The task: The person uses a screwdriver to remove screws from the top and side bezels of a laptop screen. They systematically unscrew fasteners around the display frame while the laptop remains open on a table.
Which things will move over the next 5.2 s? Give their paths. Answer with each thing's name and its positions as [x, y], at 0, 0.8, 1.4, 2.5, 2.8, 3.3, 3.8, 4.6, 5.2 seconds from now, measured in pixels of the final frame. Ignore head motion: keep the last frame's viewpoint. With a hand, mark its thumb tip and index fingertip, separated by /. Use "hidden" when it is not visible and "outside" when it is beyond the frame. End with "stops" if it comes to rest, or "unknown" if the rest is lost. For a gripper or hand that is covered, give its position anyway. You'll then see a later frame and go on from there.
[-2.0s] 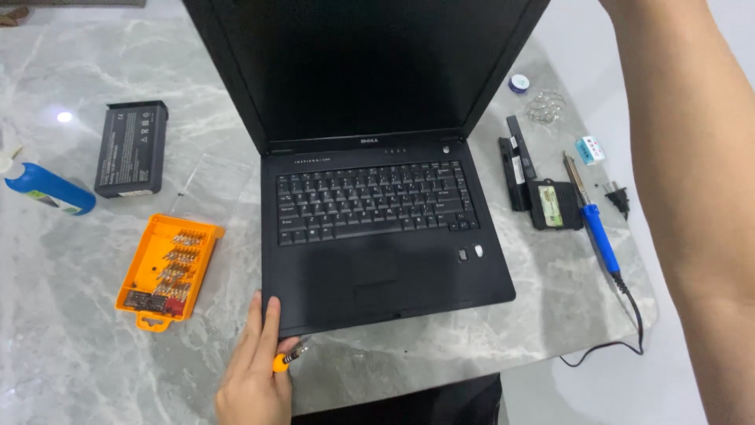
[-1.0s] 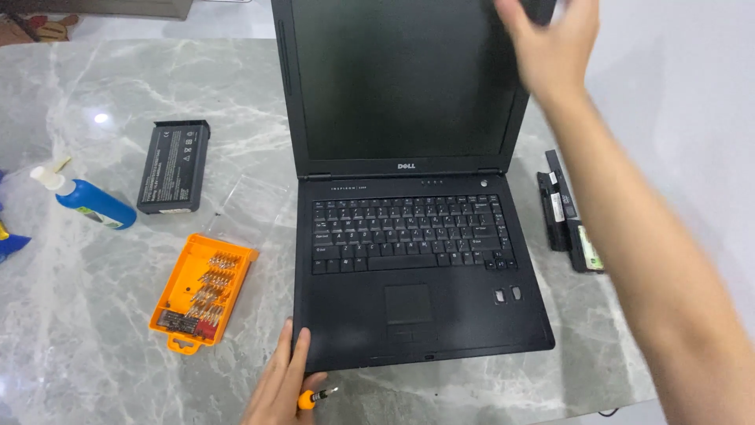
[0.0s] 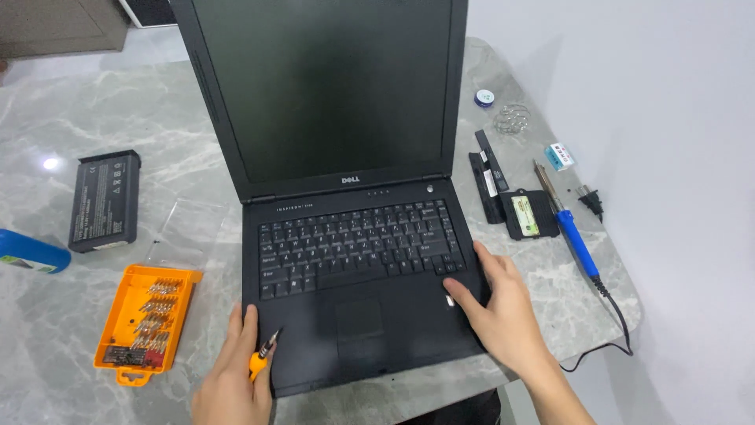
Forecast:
black Dell laptop: [352, 196] [357, 210] [355, 206] [355, 206] [358, 204] stops
orange and black screwdriver: [258, 362] [262, 395] [258, 397] [477, 272] [485, 232] outside outside outside outside
left hand: [263, 367]/[251, 306] [278, 377]/[261, 331] [262, 400]/[278, 294] [219, 95]/[163, 76] [216, 43]/[203, 31] [240, 49]/[230, 40] [237, 48]/[229, 31] stops
right hand: [450, 279]/[479, 239] [464, 291]/[482, 260] [412, 366]/[392, 311] [485, 275]/[479, 264] [500, 228]/[487, 222] outside outside outside outside

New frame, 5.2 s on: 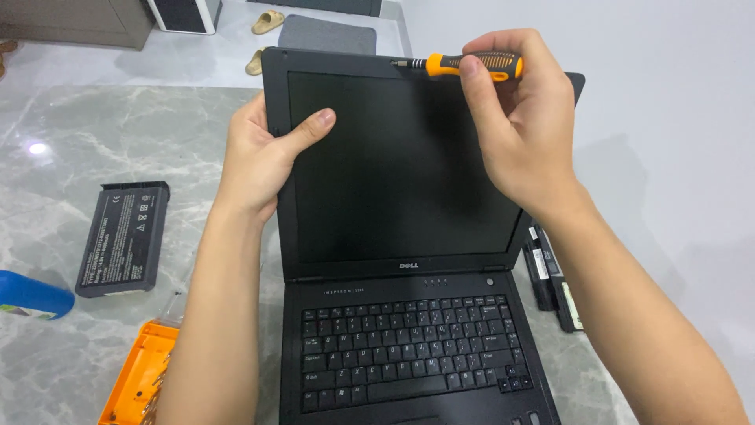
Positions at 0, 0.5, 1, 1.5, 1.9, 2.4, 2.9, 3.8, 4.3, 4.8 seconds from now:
orange and black screwdriver: [462, 66] [441, 68] [396, 67] [427, 70] [419, 65] [429, 59] [415, 62] [430, 68] [420, 64] [418, 64]
right hand: [469, 61]/[469, 55] [428, 68]/[443, 55] [404, 52]/[416, 45] [423, 74]/[423, 50] [425, 79]/[412, 58] [446, 74]/[427, 55] [422, 56]/[424, 48] [427, 80]/[424, 50] [413, 63]/[430, 48] [417, 51]/[438, 48]

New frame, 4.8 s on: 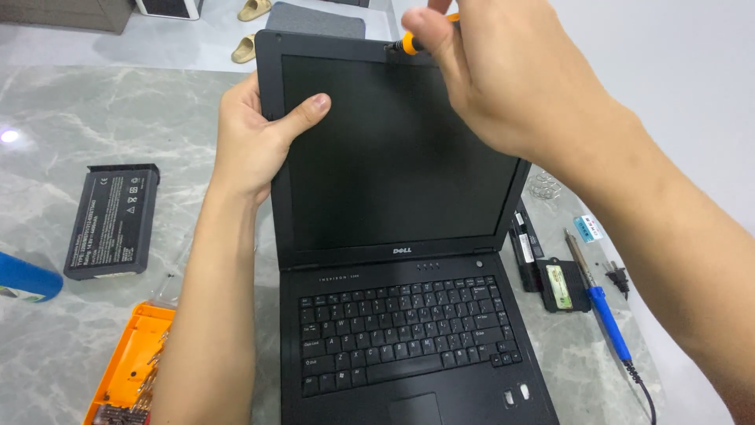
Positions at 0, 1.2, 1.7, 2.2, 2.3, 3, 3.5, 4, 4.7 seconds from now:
orange and black screwdriver: [420, 39] [413, 33] [423, 41] [412, 45] [421, 38] [429, 34] [431, 42] [432, 44] [438, 52]
right hand: [420, 25]/[440, 23] [426, 24]/[420, 33] [432, 42]/[424, 27] [427, 38]/[428, 32] [441, 52]/[418, 27] [413, 24]/[430, 18] [408, 47]/[433, 25] [415, 39]/[431, 28] [418, 49]/[434, 44]

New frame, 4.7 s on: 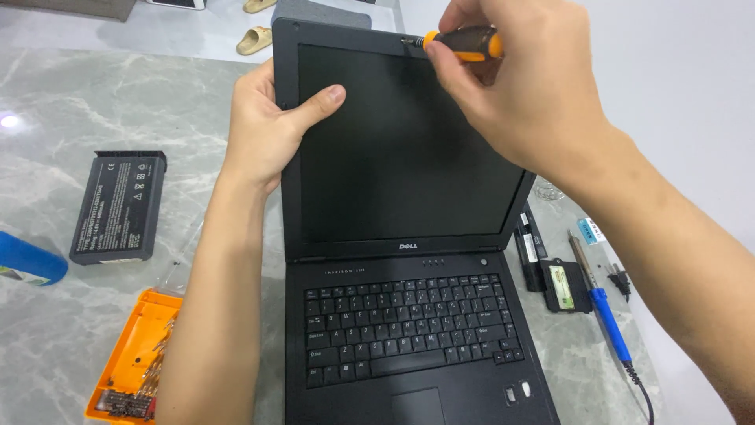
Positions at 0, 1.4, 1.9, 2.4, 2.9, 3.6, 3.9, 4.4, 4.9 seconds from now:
orange and black screwdriver: [457, 45] [479, 188] [346, 315] [347, 334] [353, 329] [368, 317] [378, 296] [419, 254] [411, 152]
tiny bezel screw: [403, 41] [402, 207] hidden hidden hidden hidden hidden hidden hidden
left hand: [342, 92]/[332, 62] [276, 116]/[254, 92] [277, 352]/[298, 331] [121, 422]/[140, 406] outside/[112, 417] [174, 424]/[73, 398] [159, 343]/[37, 316] [282, 65]/[264, 39] [286, 52]/[284, 35]
right hand: [436, 41]/[453, 36] [472, 181]/[468, 182] [341, 312]/[340, 315] [336, 338]/[333, 338] [344, 332]/[341, 330] [355, 321]/[354, 317] [369, 298]/[370, 287] [431, 241]/[413, 246] [413, 159]/[410, 140]

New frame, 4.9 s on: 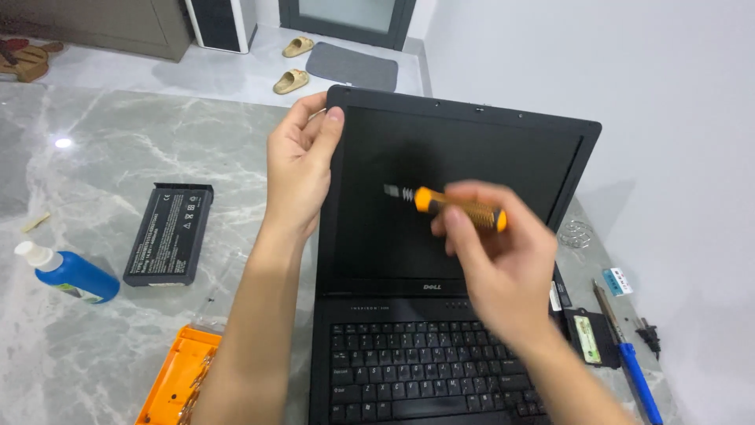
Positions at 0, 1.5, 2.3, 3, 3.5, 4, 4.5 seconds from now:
orange and black screwdriver: [448, 205] [366, 96] [363, 99] [367, 86] [363, 88] [372, 92] [364, 90]
right hand: [450, 212]/[447, 194] [353, 104]/[352, 94] [358, 113]/[352, 92] [367, 91]/[368, 74] [360, 94]/[375, 73] [365, 107]/[371, 82] [374, 99]/[363, 89]

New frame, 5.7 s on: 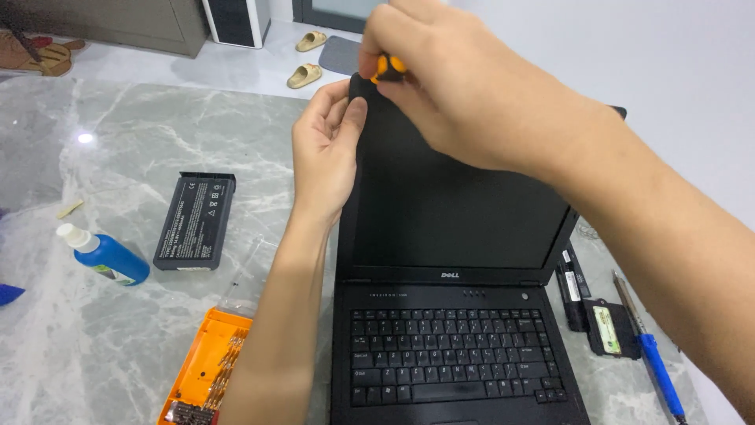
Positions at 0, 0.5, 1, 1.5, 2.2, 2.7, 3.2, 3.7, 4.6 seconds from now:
orange and black screwdriver: [388, 67] [393, 67] [397, 69] [382, 74] [400, 88] [397, 69] [400, 78] [385, 80] [396, 81]
right hand: [389, 80]/[376, 68] [399, 71]/[392, 54] [397, 75]/[404, 55] [360, 93]/[378, 81] [397, 96]/[388, 86] [404, 81]/[401, 64] [398, 91]/[413, 64] [377, 101]/[389, 73] [398, 96]/[407, 72]

